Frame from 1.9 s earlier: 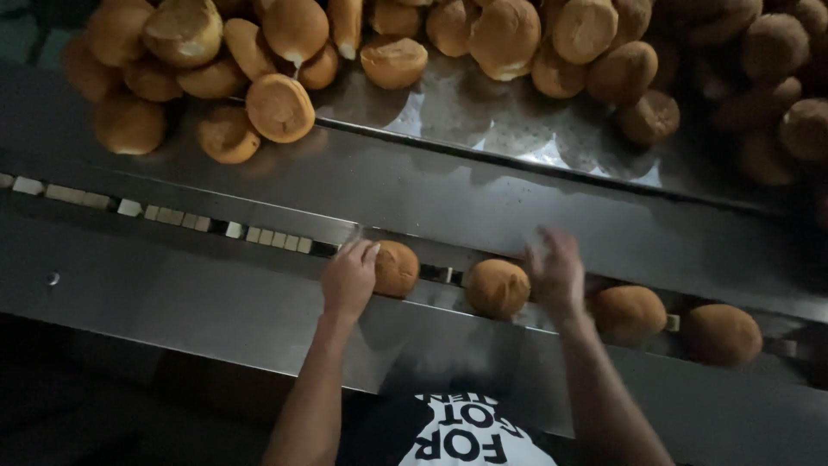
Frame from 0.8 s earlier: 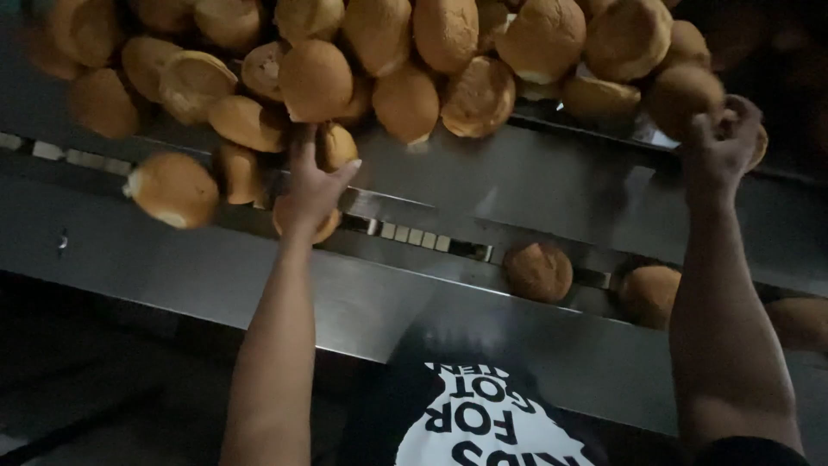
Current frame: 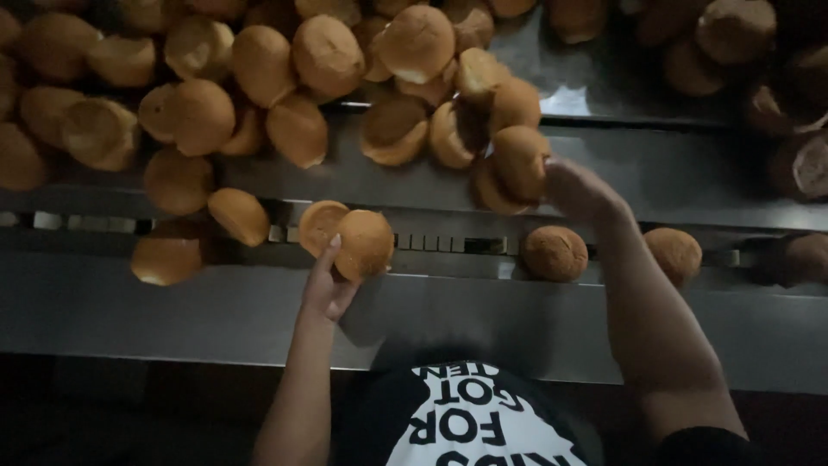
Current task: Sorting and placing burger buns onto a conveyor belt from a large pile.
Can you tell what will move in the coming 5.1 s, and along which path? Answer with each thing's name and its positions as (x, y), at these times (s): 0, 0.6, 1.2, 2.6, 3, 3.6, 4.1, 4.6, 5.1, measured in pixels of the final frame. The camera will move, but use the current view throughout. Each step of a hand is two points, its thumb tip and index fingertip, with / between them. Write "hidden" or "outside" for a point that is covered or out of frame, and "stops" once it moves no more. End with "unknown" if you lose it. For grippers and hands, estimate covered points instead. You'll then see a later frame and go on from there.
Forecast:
golden burger bun: (362, 245) outside outside outside outside outside hidden hidden hidden
golden burger bun: (521, 162) (531, 205) (546, 156) (544, 178) (544, 178) (572, 179) (523, 247) outside outside
golden burger bun: (238, 216) (238, 216) (238, 216) (602, 256) (631, 253) (713, 254) stops
golden burger bun: (167, 256) (167, 256) (167, 256) (471, 252) (612, 254) stops
golden burger bun: (455, 133) (455, 133) (455, 133) (455, 133) (455, 133) (513, 137) (380, 245) (726, 230) (726, 230)
golden burger bun: (393, 131) (393, 131) (393, 131) (393, 131) (393, 131) (393, 131) (393, 131) (393, 131) (405, 156)
golden burger bun: (515, 106) (515, 106) (515, 106) (515, 106) (515, 106) (515, 106) (515, 106) (515, 106) (578, 149)
left hand: (340, 228)/(350, 224) (466, 254)/(464, 227) (491, 239)/(467, 227) (452, 280)/(443, 265) (493, 236)/(491, 206) (498, 167)/(474, 132) (361, 233)/(343, 231) (446, 211)/(439, 163) (425, 167)/(397, 148)
right hand: (551, 157)/(533, 158) (545, 257)/(556, 216) (546, 181)/(576, 140) (556, 280)/(578, 238) (572, 271)/(577, 255) (552, 150)/(555, 159) (512, 233)/(511, 223) (556, 187)/(583, 144) (581, 160)/(582, 157)

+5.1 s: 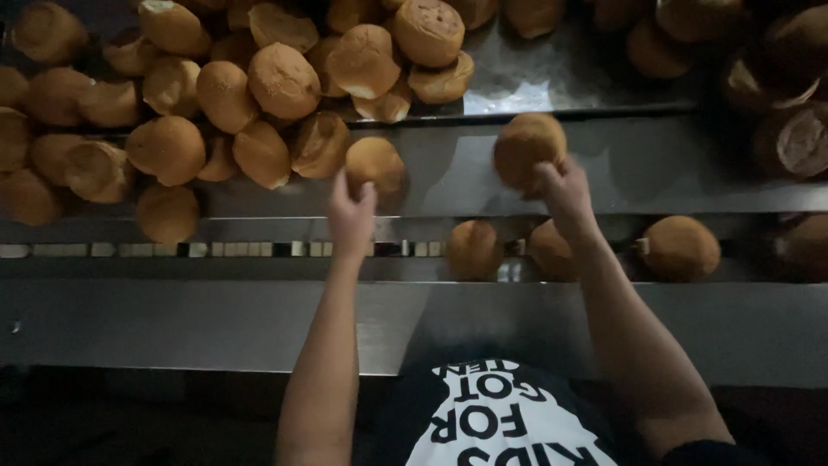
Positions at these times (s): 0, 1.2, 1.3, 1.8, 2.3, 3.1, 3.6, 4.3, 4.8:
golden burger bun: (374, 167) (293, 282) (293, 282) (293, 282) (293, 282) (293, 282) (293, 282) hidden hidden
golden burger bun: (529, 151) (466, 251) (477, 255) (523, 258) hidden hidden hidden hidden hidden
golden burger bun: (320, 145) (305, 143) (306, 143) (314, 164) (227, 283) (298, 264) (442, 243) stops
golden burger bun: (428, 31) (428, 31) (428, 31) (428, 31) (428, 31) (428, 31) (427, 7) (580, 235) (580, 235)
golden burger bun: (364, 61) (364, 61) (364, 61) (364, 61) (364, 61) (364, 61) (364, 61) (369, 50) (304, 250)
golden burger bun: (441, 79) (441, 79) (441, 79) (441, 79) (441, 79) (441, 79) (441, 79) (441, 79) (454, 64)
left hand: (372, 184)/(347, 166) (344, 184)/(310, 142) (344, 182)/(309, 141) (346, 185)/(317, 157) (247, 267)/(246, 257) (306, 232)/(303, 222) (319, 157)/(268, 114) (389, 94)/(357, 48) (350, 275)/(325, 235)
right hand: (530, 164)/(534, 159) (493, 245)/(493, 231) (500, 236)/(499, 223) (503, 175)/(507, 164) (464, 118)/(477, 83) (430, 90)/(439, 25) (473, 35)/outside (593, 173)/(612, 145) (465, 95)/(466, 65)

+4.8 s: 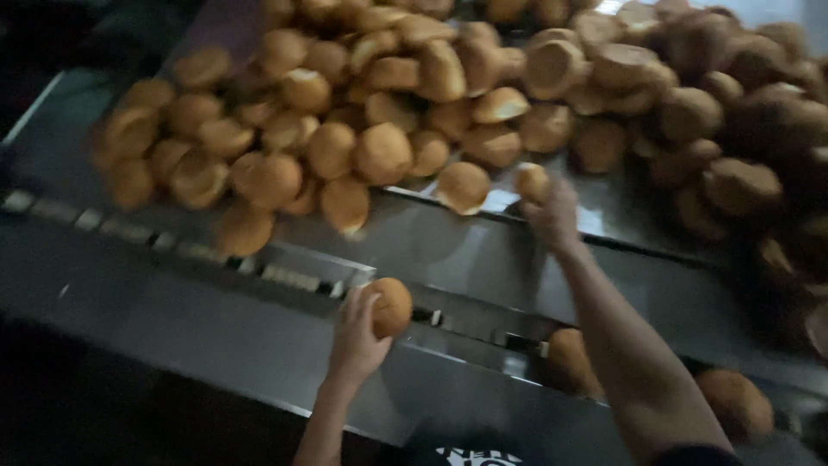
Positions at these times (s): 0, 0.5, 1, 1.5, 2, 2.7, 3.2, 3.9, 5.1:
golden burger bun: (386, 307) (406, 365) (538, 442) (538, 442) (538, 442) (538, 442) (538, 442) hidden hidden
golden burger bun: (533, 183) (538, 392) outside outside outside hidden hidden hidden hidden
golden burger bun: (384, 153) (384, 153) (361, 243) (362, 302) (252, 325) (269, 352) (269, 352) (269, 352) hidden
golden burger bun: (462, 186) (462, 186) (462, 186) (454, 306) (481, 362) (498, 380) (525, 409) (525, 409) hidden
golden burger bun: hidden (426, 197) (426, 197) (426, 197) (426, 197) (424, 198) (463, 249) (383, 318) (383, 318)
golden burger bun: (344, 205) (344, 205) (344, 205) (344, 205) (344, 205) (331, 231) (345, 250) (355, 276) (391, 268)
left hand: (394, 337)/(382, 294) (431, 340)/(416, 328) (383, 269)/(353, 236) (380, 313)/(353, 275) (303, 314)/(263, 292) (358, 249)/(319, 220) (346, 268)/(338, 232) (345, 299)/(358, 264) (414, 275)/(402, 259)
right hand: (529, 206)/(536, 183) (560, 346)/(553, 341) (538, 310)/(552, 276) (450, 319)/(454, 276) (489, 362)/(499, 316) (420, 226)/(427, 184) (468, 255)/(472, 234) (396, 300)/(401, 272) (401, 11)/(397, 4)

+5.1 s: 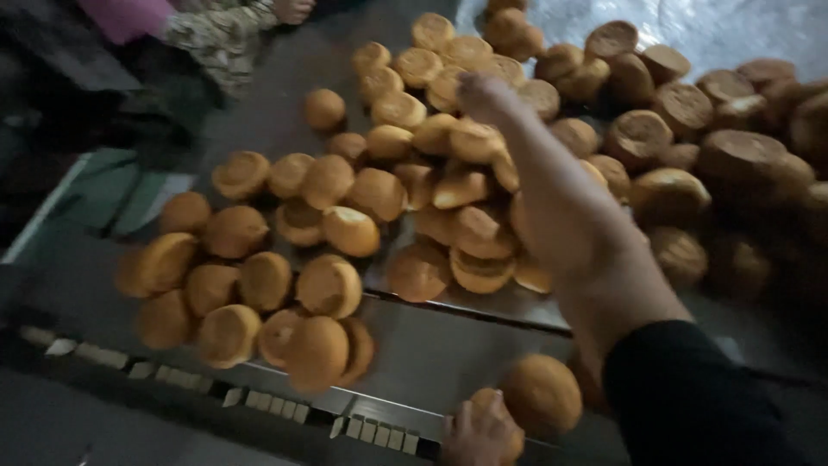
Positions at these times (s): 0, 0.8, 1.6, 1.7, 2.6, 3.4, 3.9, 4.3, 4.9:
golden burger bun: (492, 421) outside outside outside outside outside outside outside hidden
golden burger bun: (541, 395) (541, 395) (667, 434) outside outside stops
golden burger bun: (317, 352) (317, 352) (317, 352) (322, 345) outside outside outside stops
golden burger bun: hidden hidden hidden hidden (628, 390) outside outside outside outside
left hand: (516, 422)/(503, 408) outside (428, 409)/(386, 386) (377, 385)/(312, 362) outside/(465, 429) outside outside/(540, 458) outside outside
right hand: (470, 107)/(464, 99) outside (618, 428)/(637, 371) (618, 439)/(624, 392) (628, 430)/(661, 396) outside outside outside outside

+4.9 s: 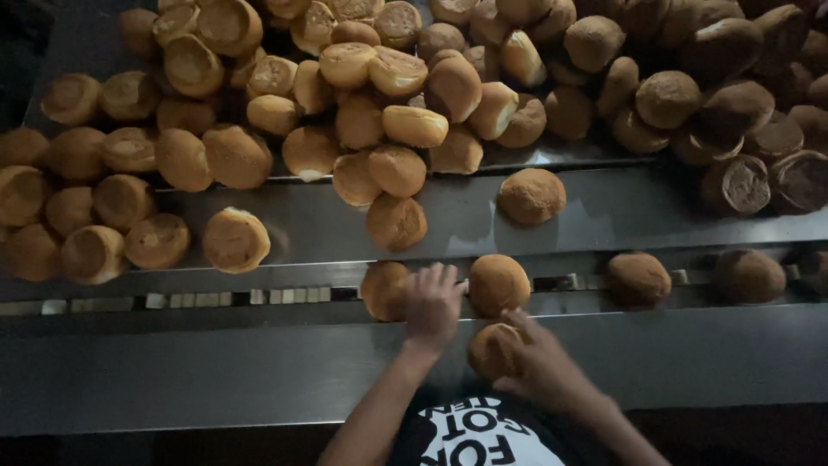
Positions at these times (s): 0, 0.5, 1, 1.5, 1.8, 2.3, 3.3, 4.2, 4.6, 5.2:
golden burger bun: (387, 290) (448, 284) (559, 306) (559, 306) (559, 306) (559, 306) hidden hidden hidden hidden
golden burger bun: (497, 351) (500, 323) (414, 294) (471, 311) (471, 311) (471, 311) (471, 311) hidden hidden hidden
golden burger bun: (532, 197) (532, 197) (532, 197) (526, 204) (477, 250) (407, 297) (581, 291) (581, 291) (581, 291) hidden
golden burger bun: (396, 221) (396, 221) (396, 221) (400, 224) (396, 227) (323, 301) (442, 300) stops
golden burger bun: (235, 239) (235, 239) (235, 239) (235, 239) (235, 239) (235, 239) (241, 300) (352, 295) stops
golden burger bun: (397, 170) (397, 170) (397, 170) (397, 170) (397, 170) (397, 170) (311, 301) (231, 311) stops
golden burger bun: (356, 179) (356, 179) (356, 179) (356, 179) (356, 179) (356, 179) (356, 179) (329, 212) (175, 287) (257, 293)
golden burger bun: (415, 126) (415, 126) (415, 126) (415, 126) (415, 126) (415, 126) (415, 126) (388, 175) (341, 290) (287, 297)
left hand: (462, 285)/(450, 278) (456, 299)/(431, 262) (335, 284)/(312, 269) (413, 243)/(379, 207) (401, 247)/(376, 213) (357, 318)/(336, 284) (237, 294)/(223, 293) (343, 234)/(325, 203) (223, 297)/(179, 288) (262, 289)/(250, 282)
right hand: (498, 376)/(494, 323) (494, 353)/(497, 296) (409, 316)/(404, 266) (520, 228)/(529, 185) (483, 275)/(491, 231) (412, 302)/(424, 267) (351, 325)/(346, 279) (407, 198)/(412, 182) (390, 293)/(385, 287) (343, 333)/(338, 322)

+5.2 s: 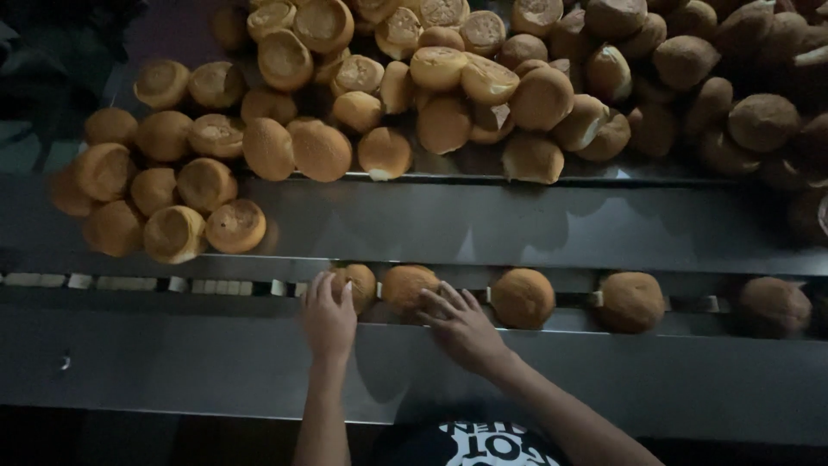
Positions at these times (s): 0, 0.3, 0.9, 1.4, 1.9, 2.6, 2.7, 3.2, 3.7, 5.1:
golden burger bun: (352, 287) (645, 303) (645, 303) (645, 303) (645, 303) (645, 303) (645, 303) (645, 303) (645, 303) hidden
golden burger bun: (410, 291) (719, 306) (719, 306) (719, 306) (719, 306) (719, 306) (719, 306) (719, 306) hidden hidden
golden burger bun: (533, 158) (533, 158) (539, 203) (441, 303) (527, 307) (527, 307) (527, 307) (527, 307) (527, 307) hidden
golden burger bun: (320, 150) (320, 150) (311, 232) (350, 274) (335, 298) (312, 207) (303, 219) (305, 239) stops
golden burger bun: (268, 148) (268, 148) (268, 148) (268, 148) (319, 256) (290, 185) (275, 194) (267, 206) stops
golden burger bun: (542, 98) (542, 98) (542, 98) (542, 98) (542, 98) (497, 271) (470, 290) (474, 298) (526, 302) (526, 302)
golden burger bun: hidden hidden (377, 312) (377, 312) (377, 312) (377, 312) (377, 312) (421, 317) (415, 295) (566, 311)
golden burger bun: hidden hidden (490, 239) (490, 239) (490, 239) (490, 239) (490, 239) (490, 239) (481, 233) (457, 308)
golden burger bun: hidden hidden (445, 200) (445, 200) (445, 200) (445, 200) (445, 200) (445, 200) (445, 200) (372, 299)
left hand: (347, 285)/(332, 277) (347, 220)/(315, 196) (361, 206)/(332, 177) (375, 283)/(365, 253) (355, 305)/(332, 278) (328, 216)/(307, 195) (330, 225)/(309, 204) (434, 342)/(418, 304) (419, 297)/(403, 282) (356, 309)/(344, 290)
right hand: (430, 335)/(423, 324) (498, 252)/(499, 244) (529, 199)/(551, 176) (438, 333)/(434, 284) (439, 310)/(442, 264) (511, 249)/(511, 243) (481, 272)/(483, 271) (496, 293)/(498, 281) (468, 259)/(490, 210) (462, 334)/(472, 276)

